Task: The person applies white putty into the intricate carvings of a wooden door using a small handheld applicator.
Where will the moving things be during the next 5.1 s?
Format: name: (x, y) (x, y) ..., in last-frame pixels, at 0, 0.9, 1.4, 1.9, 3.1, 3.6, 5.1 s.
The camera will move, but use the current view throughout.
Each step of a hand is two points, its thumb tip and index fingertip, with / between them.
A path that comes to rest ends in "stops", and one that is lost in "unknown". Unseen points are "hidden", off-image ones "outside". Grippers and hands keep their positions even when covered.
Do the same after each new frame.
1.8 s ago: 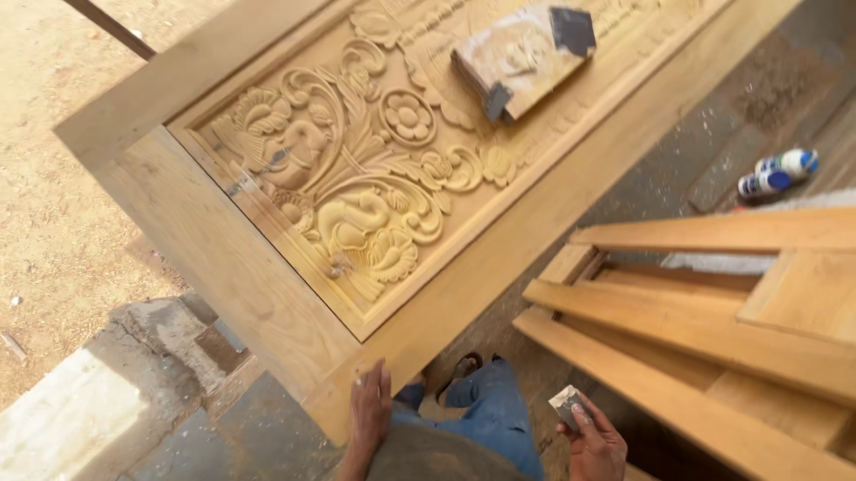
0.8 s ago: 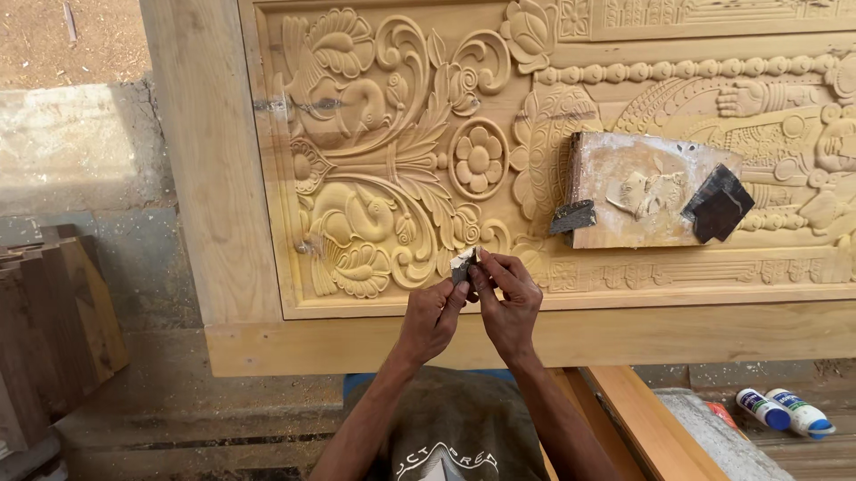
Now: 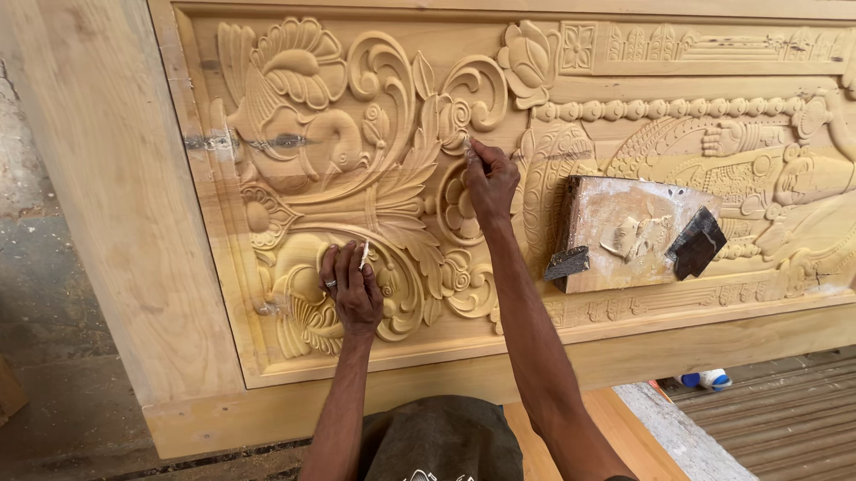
small metal putty applicator blade: (364, 257) (368, 244) (371, 259) (467, 368) hidden (618, 402) (760, 240)
left hand: (366, 265)/(362, 247) (369, 254)/(364, 239) (375, 276)/(378, 266) (373, 395)/(378, 383) (334, 432)/(314, 412) (365, 458)/(339, 444) (605, 242)/(589, 239)
right hand: (472, 154)/(471, 140) (466, 154)/(466, 138) (476, 247)/(471, 232) (486, 381)/(476, 373) unknown

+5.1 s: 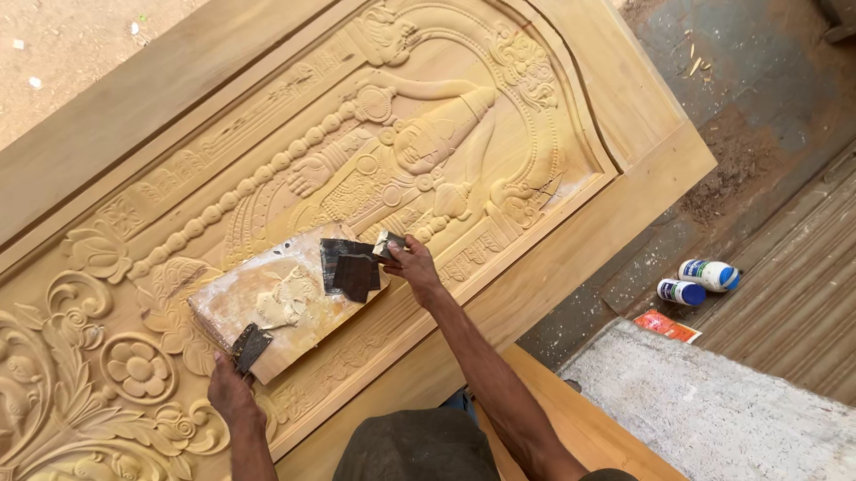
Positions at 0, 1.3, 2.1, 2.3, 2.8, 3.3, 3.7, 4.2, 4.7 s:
small metal putty applicator blade: (388, 246) outside (458, 398) (503, 381) (487, 318) (451, 391) (408, 397) (380, 410) (345, 435)
wooden putty board with spare scrapers: (285, 302) outside stops
left hand: (219, 356)/(236, 351) outside (345, 385)/(299, 367) (429, 323)/(394, 291) (307, 379)/(261, 377) (290, 400)/(259, 392) (294, 405)/(252, 402) (284, 407)/(242, 407) (308, 456)/(310, 428)
right hand: (394, 246)/(390, 245) outside (464, 401)/(452, 399) (511, 378)/(500, 378) (494, 314)/(484, 321) (458, 383)/(447, 389) (416, 390)/(408, 400) (391, 403)/(382, 410) (357, 432)/(352, 433)

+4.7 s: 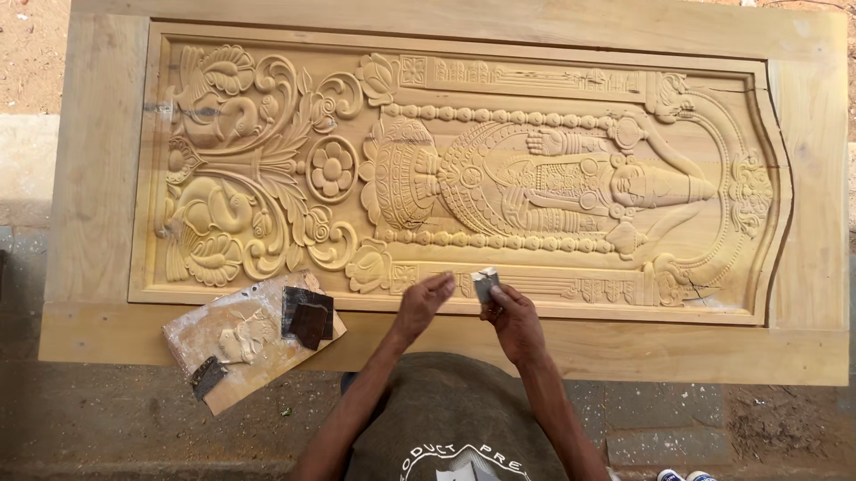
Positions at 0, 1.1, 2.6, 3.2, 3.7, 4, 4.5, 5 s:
small metal putty applicator blade: (486, 285) (412, 249) (297, 150) (299, 154) (300, 158) (298, 159) (401, 223) (419, 211)
left hand: (447, 279)/(447, 269) (401, 263)/(393, 269) (302, 153)/(299, 150) (302, 159)/(302, 158) (302, 163)/(300, 157) (301, 162)/(301, 159) (403, 230)/(413, 250) (410, 255)/(389, 242)
right hand: (498, 289)/(490, 288) (411, 265)/(417, 245) (435, 213)/(437, 195) (421, 221)/(422, 204) (421, 220)/(425, 206) (428, 208)/(427, 204) (410, 226)/(407, 219) (431, 208)/(423, 206)

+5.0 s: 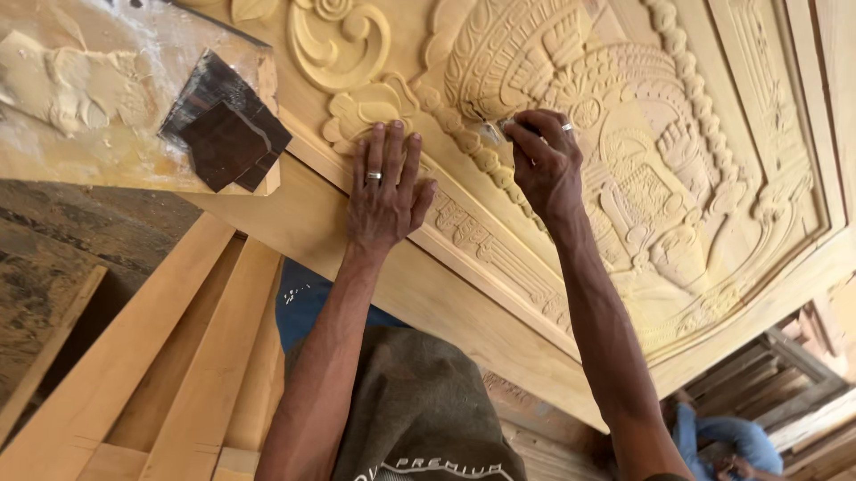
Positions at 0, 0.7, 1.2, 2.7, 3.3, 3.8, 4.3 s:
small metal putty applicator blade: (495, 131) (504, 128) (515, 128) (516, 129) (522, 130) (538, 134) (523, 130)
left hand: (433, 182)/(415, 137) (437, 178)/(420, 131) (442, 174)/(427, 127) (447, 173)/(431, 127) (449, 180)/(437, 130) stops
right hand: (514, 143)/(510, 133) (516, 146)/(505, 136) (527, 135)/(522, 125) (528, 141)/(521, 125) (543, 140)/(523, 134) (547, 135)/(542, 123) (538, 141)/(537, 130)

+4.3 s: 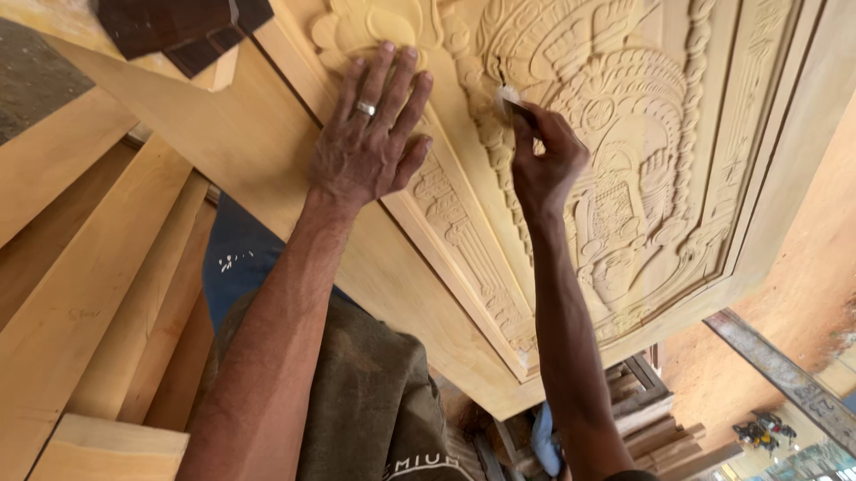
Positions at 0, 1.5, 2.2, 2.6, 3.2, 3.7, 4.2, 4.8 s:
small metal putty applicator blade: (514, 106) (519, 124) (539, 132) (546, 143) (536, 131) (538, 123) (521, 127) (522, 124)
left hand: (435, 139)/(432, 76) (432, 154)/(431, 91) (432, 155)/(427, 95) (438, 155)/(434, 96) (440, 162)/(436, 103) (429, 161)/(428, 105) stops
right hand: (526, 121)/(528, 108) (548, 153)/(529, 147) (544, 145)/(531, 124) (549, 150)/(545, 133) (539, 144)/(541, 140) (547, 137)/(541, 135) (535, 146)/(516, 133) (536, 142)/(516, 128)

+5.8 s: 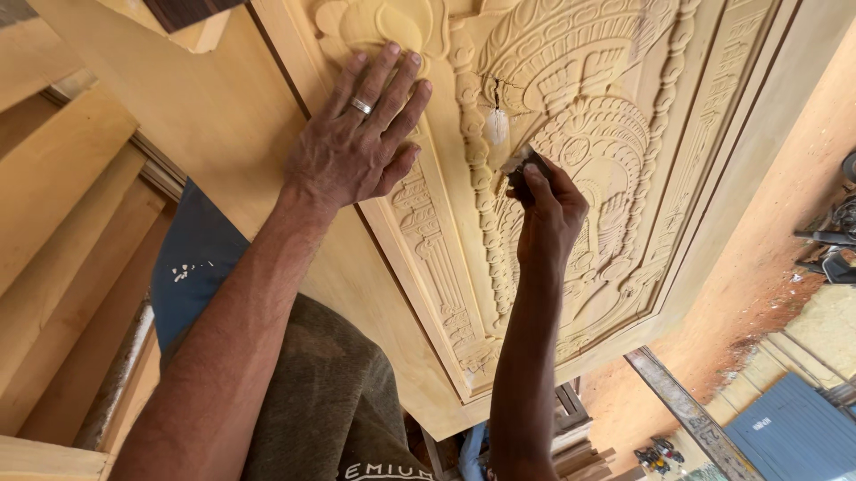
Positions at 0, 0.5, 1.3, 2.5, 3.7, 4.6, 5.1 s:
small metal putty applicator blade: (523, 168) (454, 198) (348, 103) (348, 111) (447, 186) (346, 67) (346, 70)
left hand: (419, 144)/(424, 82) (434, 206)/(415, 173) (335, 119)/(319, 122) (338, 116)/(319, 125) (435, 199)/(419, 197) (335, 76)/(326, 69) (335, 78)/(326, 74)
right hand: (533, 171)/(531, 157) (465, 215)/(472, 192) (503, 114)/(479, 62) (529, 141)/(505, 121) (444, 215)/(462, 179) (480, 140)/(474, 109) (485, 135)/(457, 110)

